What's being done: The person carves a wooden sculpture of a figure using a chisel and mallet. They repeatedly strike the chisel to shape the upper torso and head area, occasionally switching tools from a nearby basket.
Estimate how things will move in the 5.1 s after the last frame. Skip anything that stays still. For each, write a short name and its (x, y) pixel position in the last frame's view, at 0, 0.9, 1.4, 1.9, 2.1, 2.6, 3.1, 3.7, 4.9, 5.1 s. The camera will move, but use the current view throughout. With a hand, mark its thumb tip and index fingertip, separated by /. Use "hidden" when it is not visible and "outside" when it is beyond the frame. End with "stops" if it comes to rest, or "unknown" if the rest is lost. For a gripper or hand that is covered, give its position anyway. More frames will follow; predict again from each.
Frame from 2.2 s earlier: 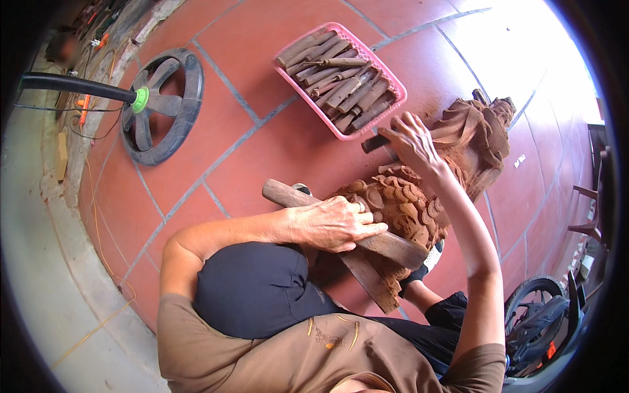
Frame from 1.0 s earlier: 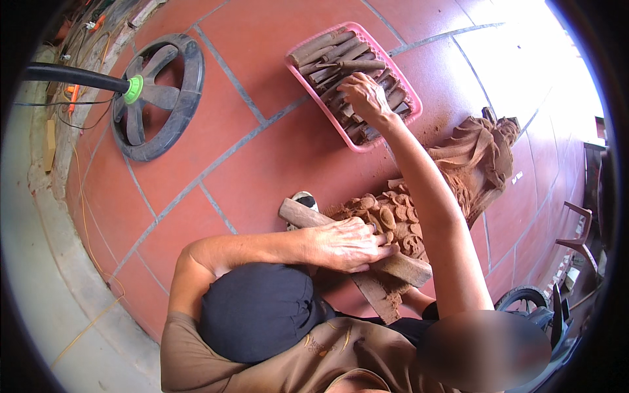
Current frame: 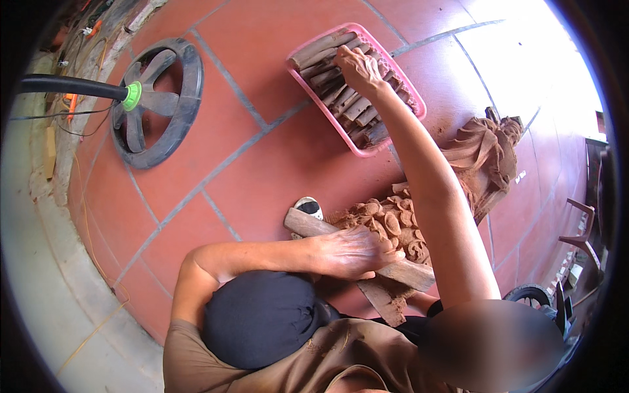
long flat wooden mallet: (359, 250) (366, 244) (373, 244) (424, 237) (443, 212) (446, 194) (449, 198) (454, 200) (468, 200) (470, 201)
narrow chisel with round wooden handle: (352, 60) (459, 167) (529, 294) (542, 235) (524, 212) (498, 189) (497, 193) (495, 194) (495, 211) (494, 208)
left hand: (368, 275)/(395, 253) (369, 264)/(403, 246) (364, 260)/(399, 240) (412, 258)/(427, 219) (439, 239)/(440, 193) (447, 218)/(439, 175) (450, 225)/(442, 180) (453, 226)/(449, 179) (467, 225)/(466, 176) (468, 226)/(467, 178)
right hand: (344, 67)/(337, 63) (470, 152)/(451, 142) (532, 325)/(540, 258) (533, 241)/(528, 225) (518, 215)/(514, 203) (499, 187)/(493, 177) (496, 192)/(495, 183) (491, 193)/(491, 185) (489, 208)/(490, 202) (486, 207)/(488, 201)

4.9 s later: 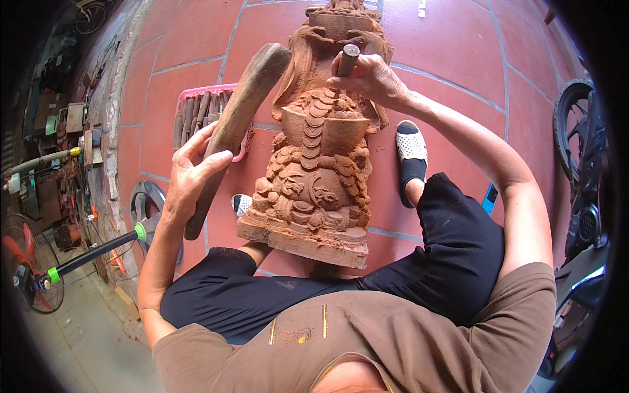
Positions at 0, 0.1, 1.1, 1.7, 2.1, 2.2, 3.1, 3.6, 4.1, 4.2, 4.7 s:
long flat wooden mallet: (229, 134) (229, 133) (230, 129) (227, 129) (231, 121) (230, 113) (237, 106) (233, 108) (221, 107) (225, 107) (217, 102)
narrow chisel with round wooden handle: (343, 75) (339, 75) (328, 70) (331, 65) (326, 70) (317, 71) (309, 76) (306, 71) (296, 68) (299, 63) (297, 63)
left hand: (228, 153)/(221, 122) (229, 154)/(221, 122) (232, 154)/(221, 119) (231, 153)/(221, 118) (235, 145)/(221, 104) (234, 141)/(218, 95) (243, 131)/(233, 88) (240, 125)/(227, 82) (228, 114)/(220, 78) (231, 114)/(222, 76) (224, 104)/(211, 69)
right hand: (331, 83)/(334, 75) (329, 85)/(332, 77) (318, 81)/(319, 64) (327, 70)/(325, 54) (320, 79)/(320, 62) (315, 80)/(317, 67) (302, 87)/(308, 72) (300, 81)/(308, 70) (291, 80)/(300, 67) (292, 75)/(302, 63) (291, 74)/(301, 62)

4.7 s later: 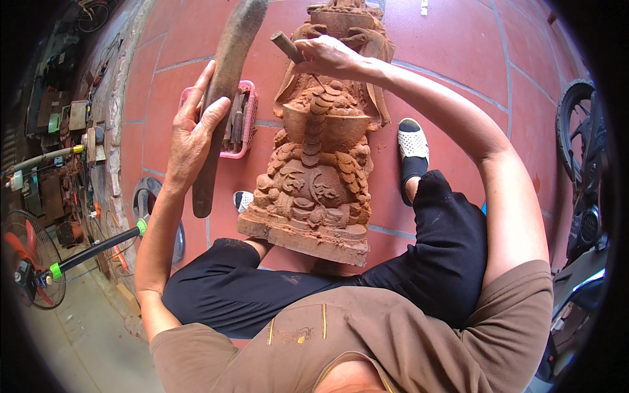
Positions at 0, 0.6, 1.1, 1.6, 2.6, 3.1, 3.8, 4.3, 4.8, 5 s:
long flat wooden mallet: (219, 98) (229, 97) (227, 100) (225, 87) (233, 95) (240, 99) (271, 100) (277, 102) (277, 93) (281, 103)
narrow chisel with round wooden handle: (299, 60) (299, 60) (300, 55) (303, 53) (315, 64) (334, 67) (333, 75) (334, 85) (341, 74) (339, 86)
left hand: (225, 100)/(213, 66) (237, 96)/(224, 65) (241, 84)/(233, 57) (241, 75)/(231, 48) (246, 104)/(240, 61) (247, 112)/(240, 65) (273, 125)/(278, 72) (279, 127)/(290, 77) (278, 124)/(285, 69) (282, 129)/(296, 78)
right hand: (293, 71)/(303, 59) (291, 70)/(302, 59) (292, 66)/(303, 56) (295, 65)/(305, 55) (310, 75)/(314, 65) (331, 76)/(328, 68) (331, 83)/(327, 74) (333, 80)/(331, 74) (339, 82)/(334, 75) (339, 85)/(336, 75)

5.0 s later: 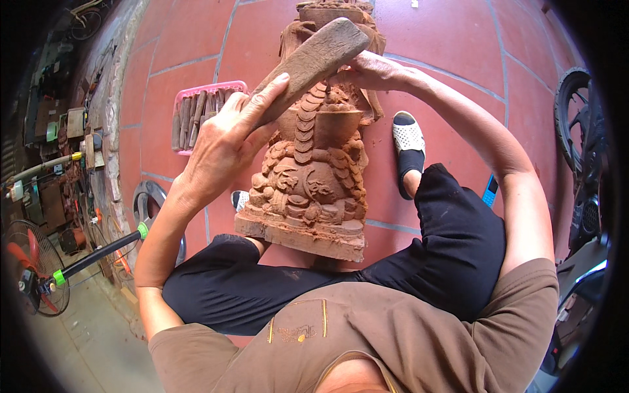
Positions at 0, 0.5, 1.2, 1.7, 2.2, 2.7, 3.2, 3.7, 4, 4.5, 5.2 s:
long flat wooden mallet: (267, 102) (270, 95) (251, 101) (241, 106) (256, 100) (281, 72) (311, 63) (314, 64) (317, 62) (306, 73) (305, 57)
narrow chisel with round wooden handle: (329, 82) (336, 70) (362, 60) (354, 61) (349, 61) (351, 66) (352, 68) (356, 71) (356, 70) (363, 81) (366, 70)
left hand: (270, 128)/(281, 77) (275, 124)/(288, 70) (250, 128)/(252, 81) (240, 135)/(240, 88) (255, 130)/(258, 78) (283, 91)/(302, 34) (321, 82)/(348, 32) (323, 84)/(354, 40) (325, 83)/(355, 40) (318, 92)/(354, 55) (318, 78)/(347, 30)
right hand: (329, 80)/(326, 71) (332, 83)/(327, 75) (359, 71)/(354, 62) (352, 75)/(343, 64) (346, 74)/(340, 65) (345, 80)/(340, 71) (346, 78)/(342, 70) (347, 79)/(341, 68) (348, 79)/(344, 71) (353, 82)/(347, 69) (356, 77)/(351, 69)

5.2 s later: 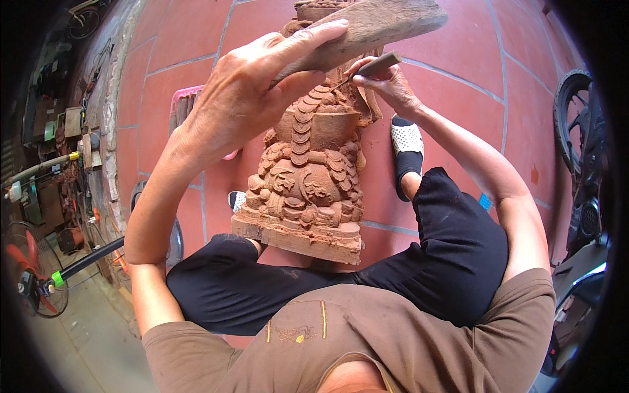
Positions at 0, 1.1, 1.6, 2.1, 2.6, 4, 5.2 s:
long flat wooden mallet: (300, 59) (299, 64) (305, 60) (301, 55) (297, 53) (195, 122) (208, 119)
narrow chisel with round wooden handle: (364, 71) (354, 66) (353, 66) (351, 63) (349, 64) (297, 61) (276, 74)
left hand: (313, 81)/(344, 31) (310, 87)/(337, 39) (318, 73)/(350, 35) (317, 64)/(343, 25) (311, 65)/(341, 26) (194, 140)/(190, 104) (212, 130)/(199, 88)
right hand: (353, 77)/(348, 70) (347, 73)/(342, 63) (347, 73)/(341, 61) (345, 74)/(341, 67) (344, 73)/(340, 67) (290, 71)/(294, 60) (272, 87)/(279, 74)

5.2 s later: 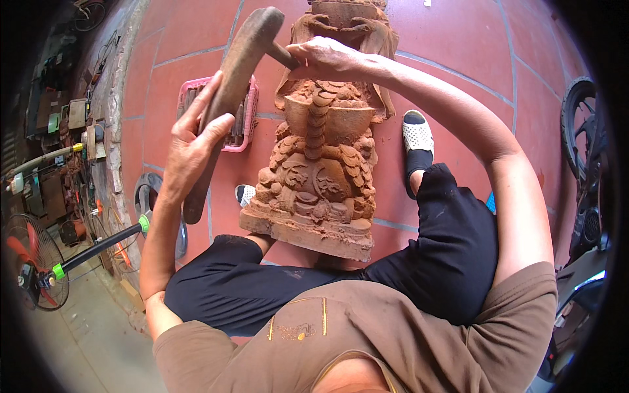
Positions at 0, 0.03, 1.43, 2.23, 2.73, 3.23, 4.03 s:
long flat wooden mallet: (223, 105) (221, 103) (238, 102) (230, 97) (243, 89) (238, 93) (268, 99)
narrow chisel with round wooden handle: (293, 64) (293, 62) (311, 62) (326, 63) (325, 66) (343, 62) (335, 76)
left hand: (227, 117)/(215, 74) (225, 115)/(212, 73) (242, 118)/(236, 70) (235, 116)/(227, 63) (250, 118)/(245, 65) (242, 120)/(236, 66) (260, 125)/(273, 75)
right hand: (289, 76)/(296, 63) (291, 75)/(297, 63) (308, 74)/(313, 63) (323, 75)/(320, 67) (322, 77)/(325, 67) (341, 71)/(333, 64) (334, 79)/(333, 71)

